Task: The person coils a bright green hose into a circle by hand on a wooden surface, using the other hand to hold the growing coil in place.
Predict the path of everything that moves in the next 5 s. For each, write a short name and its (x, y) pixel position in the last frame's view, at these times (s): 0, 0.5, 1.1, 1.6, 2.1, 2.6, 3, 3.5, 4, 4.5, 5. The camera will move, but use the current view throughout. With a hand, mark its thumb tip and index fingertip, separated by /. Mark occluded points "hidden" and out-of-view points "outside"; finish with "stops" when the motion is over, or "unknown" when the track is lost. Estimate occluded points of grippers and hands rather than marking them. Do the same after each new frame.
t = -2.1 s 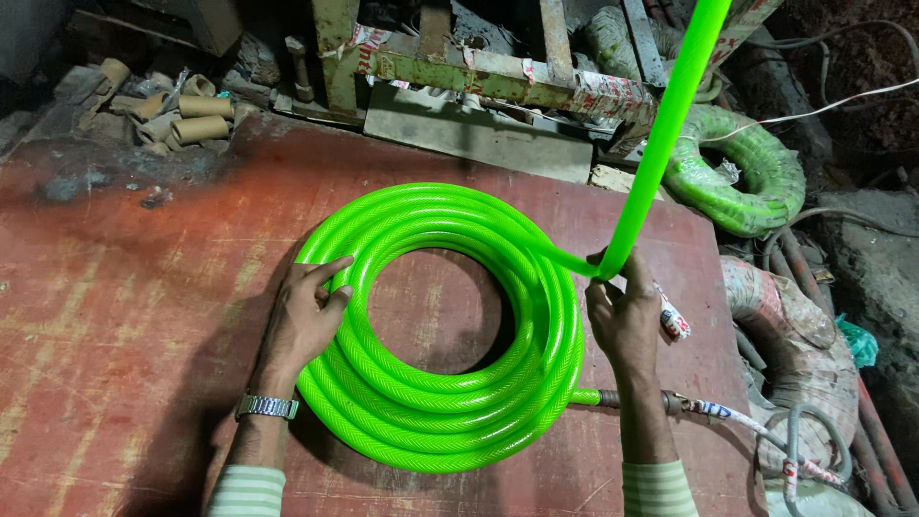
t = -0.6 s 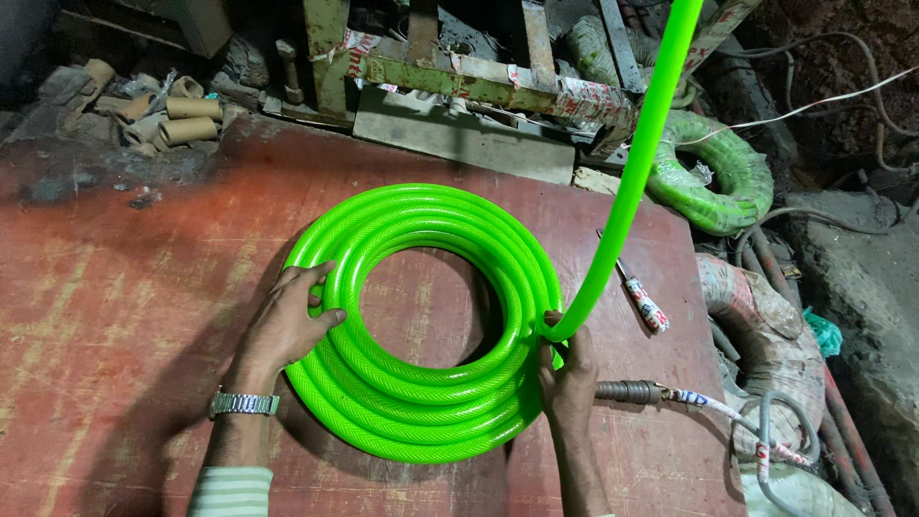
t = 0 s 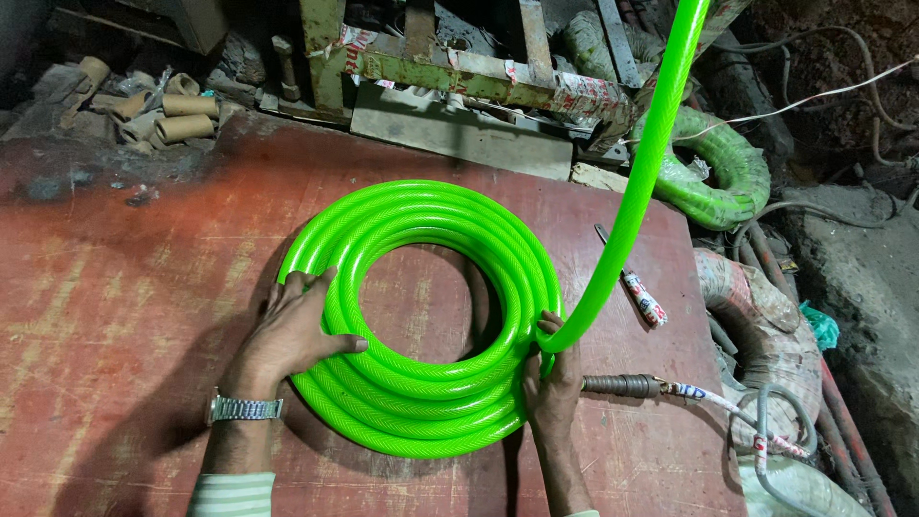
left hand: (364, 345)/(329, 266) (360, 354)/(329, 268) (474, 344)/(469, 269) (435, 293)/(443, 260) (415, 287)/(421, 314) (394, 281)/(387, 233) (377, 266)/(395, 251) (356, 265)/(375, 236) (340, 250)/(340, 242) (329, 284)/(318, 288) (311, 288)/(293, 280)
right hand: (541, 354)/(542, 324) (543, 358)/(537, 328) (532, 365)/(532, 321) (532, 369)/(520, 323) (550, 332)/(557, 312) (533, 339)/(552, 319) (535, 344)/(555, 323) (533, 346)/(551, 325) (522, 354)/(550, 332) (506, 373)/(547, 334) (496, 382)/(529, 348)

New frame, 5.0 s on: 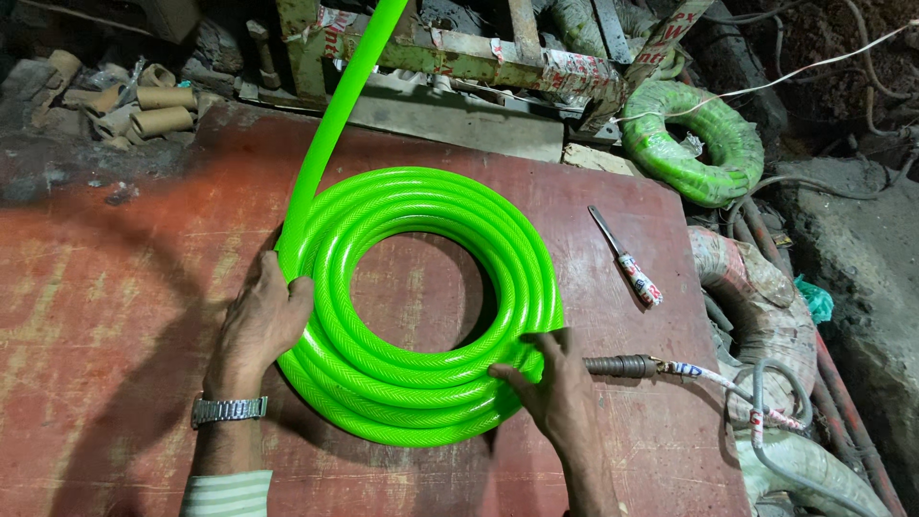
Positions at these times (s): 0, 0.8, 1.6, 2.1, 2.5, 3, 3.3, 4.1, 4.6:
left hand: (299, 282)/(281, 275) (304, 288)/(283, 251) (309, 291)/(303, 243) (313, 272)/(312, 237) (308, 273)/(314, 237) (310, 274)/(314, 240) (309, 273)/(316, 242) stops
right hand: (492, 370)/(524, 335) (447, 399)/(452, 399) (404, 404)/(387, 389) (437, 97)/(461, 65) outside (570, 21)/(576, 19) (664, 68)/(673, 63) (610, 141)/(627, 123) (598, 176)/(614, 157)

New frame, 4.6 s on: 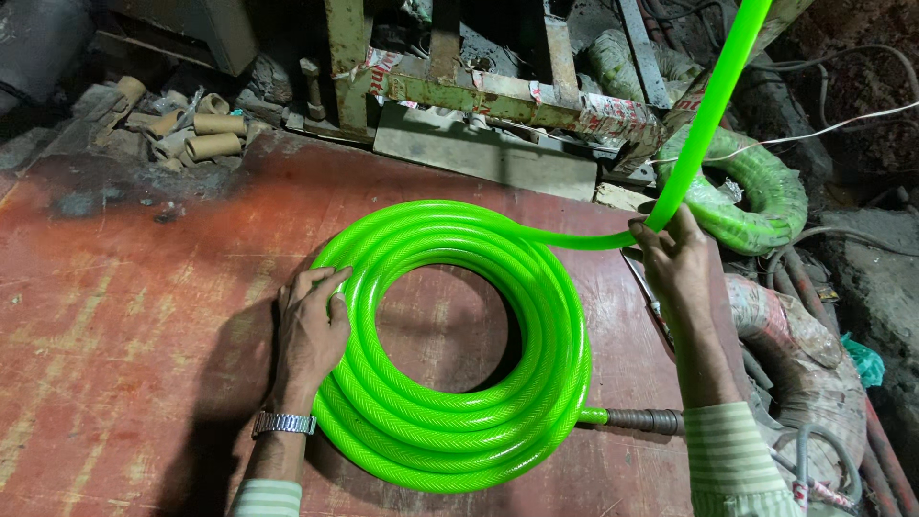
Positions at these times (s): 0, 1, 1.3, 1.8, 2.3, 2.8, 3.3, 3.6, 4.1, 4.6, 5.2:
bright green hose: (447, 238) (444, 240) (443, 241) (446, 241) (451, 240) (463, 239) (509, 265) (514, 267) (501, 254) (493, 248) (480, 244)
left hand: (337, 299)/(351, 271) (337, 300)/(350, 271) (306, 292)/(317, 260) (341, 305)/(348, 277) (335, 305)/(344, 273) (463, 263)/(468, 239) (662, 166)/(617, 132) (606, 198)/(600, 176) (514, 241)/(513, 218) (482, 311)/(482, 269) (457, 342)/(463, 310)
right hand: (634, 222)/(651, 203) (604, 290)/(619, 274) (598, 309)/(616, 293) (586, 330)/(603, 314) (575, 345)/(587, 330) (572, 353)/(581, 338) (567, 368)/(575, 335) (569, 373)/(579, 334) (596, 360)/(585, 333) (568, 349)/(587, 332) (574, 361)/(587, 337)

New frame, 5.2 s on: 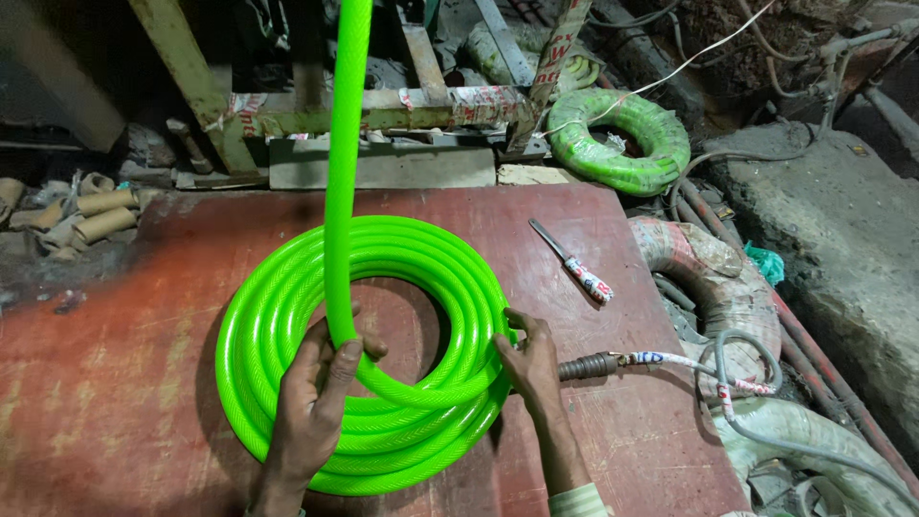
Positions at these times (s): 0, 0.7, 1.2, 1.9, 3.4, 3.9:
left hand: (352, 347)/(359, 318) (335, 361)/(349, 339) (340, 389)/(356, 364) (317, 385)/(302, 335) (228, 360)/(238, 349) (227, 359)/(231, 355)
right hand: (499, 336)/(509, 311) (499, 339)/(510, 313) (500, 346)/(512, 316) (485, 384)/(512, 345) (433, 466)/(415, 432) (399, 465)/(406, 459)

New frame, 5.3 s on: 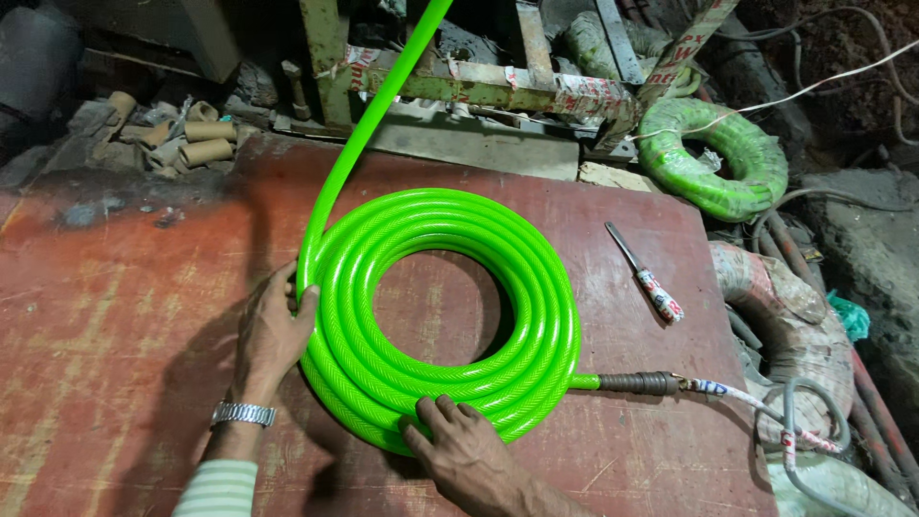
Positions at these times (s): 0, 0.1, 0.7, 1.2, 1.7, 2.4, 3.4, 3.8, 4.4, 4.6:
left hand: (310, 293)/(296, 264) (312, 292)/(300, 263) (319, 291)/(306, 261) (322, 287)/(314, 257) (315, 283)/(315, 253) (318, 285)/(324, 258) stops
right hand: (421, 446)/(406, 424) (418, 443)/(401, 419) (388, 436)/(378, 411) (430, 181)/(441, 160) outside (609, 81)/(613, 85) (620, 171)/(629, 165) (592, 195)/(604, 185) (593, 230)/(603, 221) (580, 240)/(590, 228)

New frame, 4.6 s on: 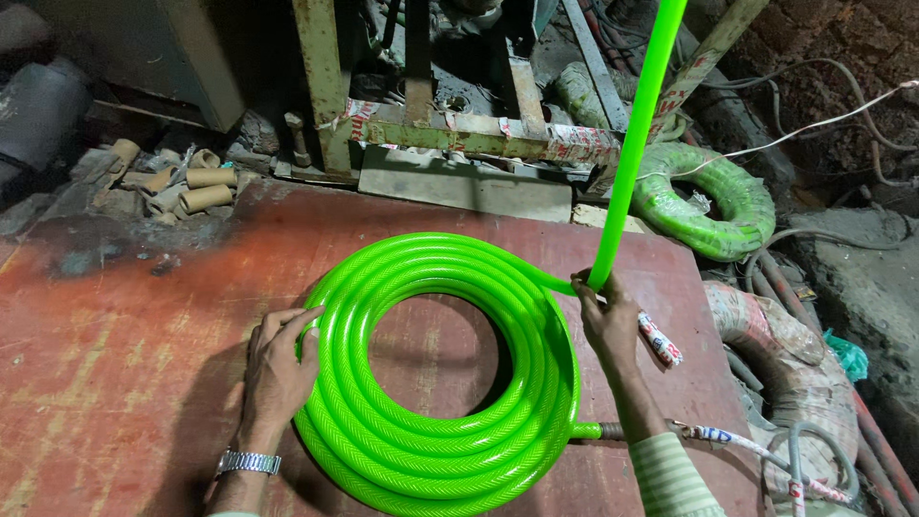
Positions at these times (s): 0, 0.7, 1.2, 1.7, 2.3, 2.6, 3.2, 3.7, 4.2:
left hand: (314, 335)/(323, 307) (313, 334)/(323, 307) (313, 333)/(322, 308) (310, 339)/(318, 311) (311, 343)/(317, 311) (310, 341)/(316, 311) (309, 340)/(316, 312) (311, 340)/(316, 313) (361, 330)/(369, 315)
right hand: (578, 286)/(587, 274) (571, 315)/(581, 301) (566, 330)/(578, 313) (575, 343)/(577, 318) (608, 347)/(612, 324) (713, 330)/(724, 279) (577, 331)/(570, 318) (527, 363)/(533, 342) (491, 389)/(498, 367)

